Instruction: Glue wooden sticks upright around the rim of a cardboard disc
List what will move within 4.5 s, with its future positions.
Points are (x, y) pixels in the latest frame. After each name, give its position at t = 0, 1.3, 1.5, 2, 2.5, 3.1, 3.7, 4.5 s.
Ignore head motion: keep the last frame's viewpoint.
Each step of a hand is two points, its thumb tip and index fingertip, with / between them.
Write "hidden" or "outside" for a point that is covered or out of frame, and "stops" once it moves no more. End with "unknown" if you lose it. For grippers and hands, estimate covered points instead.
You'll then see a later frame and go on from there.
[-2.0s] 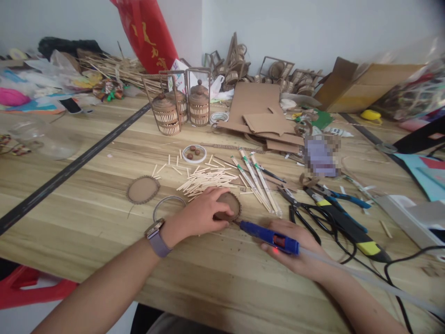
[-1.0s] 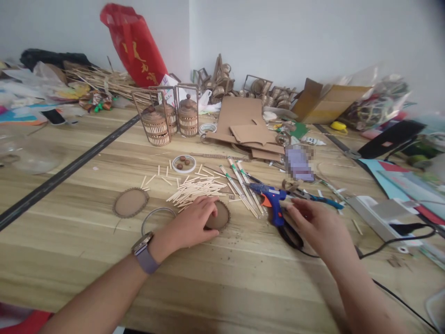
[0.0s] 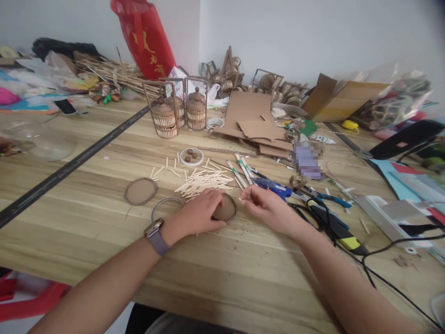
short wooden stick: (241, 199) (231, 222) (231, 222) (230, 222) (230, 221) (229, 221) (230, 218) (228, 217)
left hand: (222, 225)/(223, 210) (222, 223)/(224, 208) (222, 222)/(224, 208) (222, 222)/(226, 206) (222, 221)/(228, 205) (220, 221)/(226, 207) (219, 220)/(226, 207) (224, 221)/(234, 195)
right hand: (242, 200)/(238, 200) (235, 219)/(231, 222) (234, 218)/(231, 222) (234, 218)/(231, 223) (235, 218)/(232, 223) (235, 218)/(231, 223) (250, 204)/(245, 197) (281, 195)/(289, 206)

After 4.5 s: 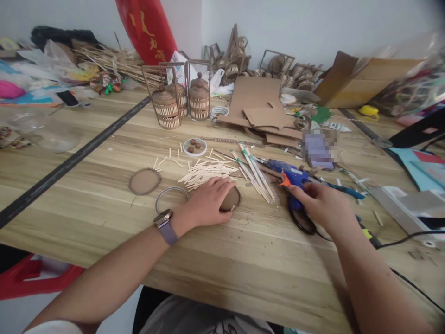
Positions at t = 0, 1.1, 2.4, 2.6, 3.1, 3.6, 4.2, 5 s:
blue hot glue gun: (291, 176) (272, 210) (268, 212) (268, 212) (268, 211) (268, 212) (268, 221) (264, 225)
right hand: (289, 186)/(297, 197) (263, 219)/(259, 221) (259, 220)/(255, 221) (259, 220)/(256, 221) (258, 220)/(255, 221) (259, 219)/(256, 218) (270, 216)/(283, 240) (258, 183)/(257, 188)

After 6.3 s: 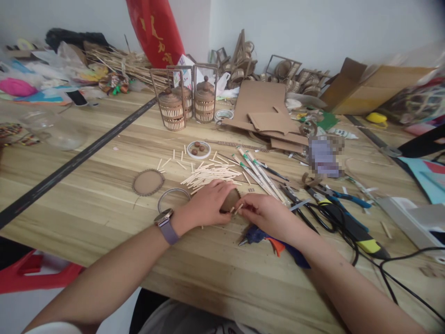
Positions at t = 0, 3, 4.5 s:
blue hot glue gun: (266, 235) hidden (275, 223)

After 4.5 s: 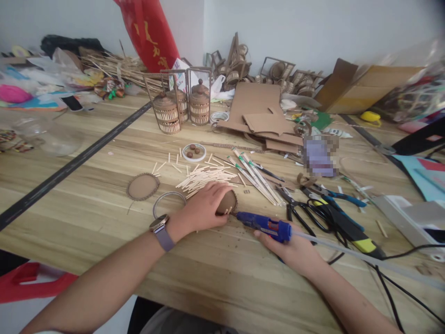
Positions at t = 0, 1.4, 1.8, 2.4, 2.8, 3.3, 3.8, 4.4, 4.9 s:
blue hot glue gun: (268, 225) (282, 211) (265, 226) (259, 227) stops
short wooden stick: hidden hidden hidden (238, 178) (243, 181) (234, 211) stops
right hand: (255, 231)/(252, 230) (266, 217)/(271, 231) (269, 222)/(274, 243) (244, 179)/(239, 175) (244, 188)/(241, 189) (240, 212)/(236, 213) (236, 212)/(234, 214) (236, 211)/(233, 214) (247, 206)/(248, 206)

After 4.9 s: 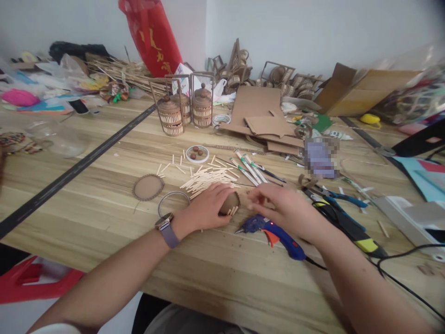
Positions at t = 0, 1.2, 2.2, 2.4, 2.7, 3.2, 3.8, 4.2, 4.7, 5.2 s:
blue hot glue gun: (265, 225) (301, 202) (275, 216) (274, 216) (273, 215) (273, 217) (291, 207) (269, 227) (259, 229) (259, 229)
right hand: (250, 206)/(251, 206) (286, 223)/(286, 223) (266, 225)/(271, 234) (266, 226)/(267, 232) (265, 227)/(263, 230) (264, 227)/(263, 231) (277, 220)/(275, 226) (266, 233)/(277, 253) (246, 176)/(244, 177) (242, 175)/(236, 174)

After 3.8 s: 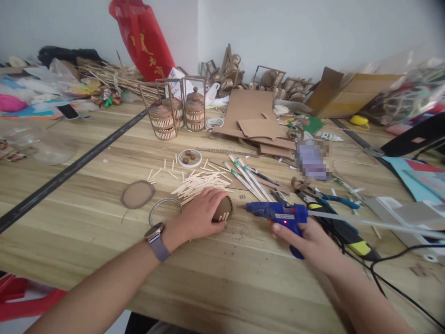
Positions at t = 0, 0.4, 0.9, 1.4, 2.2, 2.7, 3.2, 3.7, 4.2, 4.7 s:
blue hot glue gun: (280, 213) (257, 236) (247, 238) (247, 238) (247, 238) (247, 238) (247, 238) (250, 235) (295, 215) (268, 219)
short wooden stick: hidden hidden (233, 175) (232, 173) (229, 215) stops
right hand: (269, 226)/(268, 231) (258, 239)/(270, 260) (239, 179)/(237, 181) (234, 179)/(229, 178) (233, 216)/(231, 219) (232, 216)/(229, 219) (232, 217)/(228, 213) (264, 249)/(273, 246) (279, 230)/(278, 219) (259, 229)/(260, 231)

